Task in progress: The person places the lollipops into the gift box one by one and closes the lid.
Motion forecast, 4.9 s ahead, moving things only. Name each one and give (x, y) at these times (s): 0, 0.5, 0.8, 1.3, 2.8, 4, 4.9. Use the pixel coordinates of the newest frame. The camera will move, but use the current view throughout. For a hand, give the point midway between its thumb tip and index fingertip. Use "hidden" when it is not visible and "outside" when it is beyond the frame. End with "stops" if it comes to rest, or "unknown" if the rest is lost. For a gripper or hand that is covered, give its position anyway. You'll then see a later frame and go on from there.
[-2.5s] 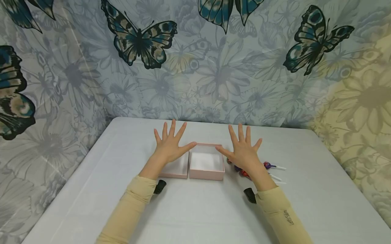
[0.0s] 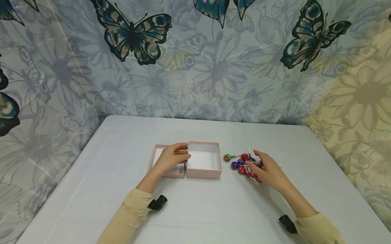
pink lollipop: (259, 179) (259, 179) (259, 179) (261, 178) (215, 144) (192, 152) (192, 152)
right hand: (257, 156) (264, 166) (265, 176) (264, 179) (219, 144) (196, 154) (197, 153)

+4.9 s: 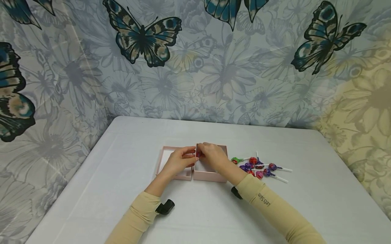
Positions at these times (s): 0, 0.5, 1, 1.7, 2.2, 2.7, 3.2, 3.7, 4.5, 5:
purple lollipop: (274, 167) (274, 167) (274, 167) (274, 167) (274, 167) (274, 167) (274, 167) (274, 166) (266, 151) (238, 146)
right hand: (204, 155) (204, 155) (205, 154) (206, 148) (233, 148) (279, 158) (283, 164) (279, 168) (272, 153) (244, 148)

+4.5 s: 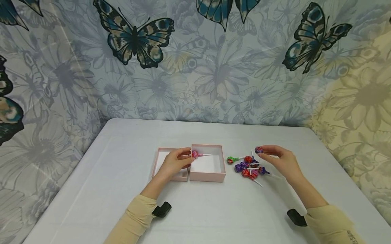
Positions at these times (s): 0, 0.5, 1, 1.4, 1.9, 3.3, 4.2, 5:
purple lollipop: (260, 150) (233, 145) (208, 151) (198, 156) (196, 160) stops
right hand: (266, 151) (239, 147) (214, 151) (204, 156) (201, 159) (204, 159) (204, 157) (217, 150)

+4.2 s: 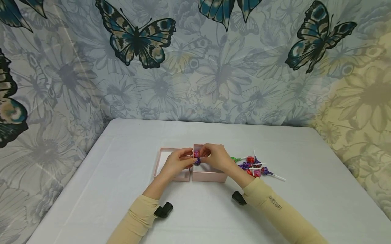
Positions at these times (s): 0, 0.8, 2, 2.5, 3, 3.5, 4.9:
purple lollipop: (266, 171) (266, 171) (266, 171) (266, 171) (266, 170) (268, 169) (232, 147)
right hand: (206, 158) (219, 150) (273, 160) (275, 168) (271, 172) (273, 171) (238, 147)

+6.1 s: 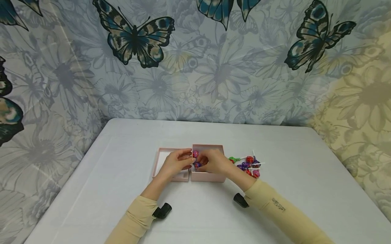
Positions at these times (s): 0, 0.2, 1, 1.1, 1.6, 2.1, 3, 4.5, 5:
red and pink lollipop: (256, 174) (256, 174) (256, 174) (256, 174) (256, 174) (256, 174) (256, 174) (255, 174) (252, 165)
right hand: (202, 167) (202, 168) (201, 167) (202, 167) (202, 165) (213, 154) (263, 165) (262, 176) (259, 168)

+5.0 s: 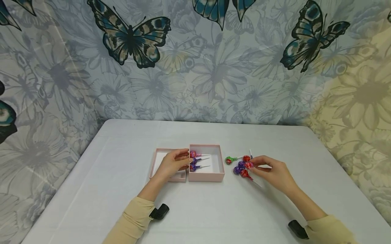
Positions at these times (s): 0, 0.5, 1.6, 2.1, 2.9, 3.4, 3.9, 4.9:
red and pink lollipop: (249, 165) (240, 158) (204, 160) (196, 168) stops
right hand: (256, 167) (247, 159) (211, 159) (202, 170) (199, 172) (198, 171) (202, 163) (242, 157)

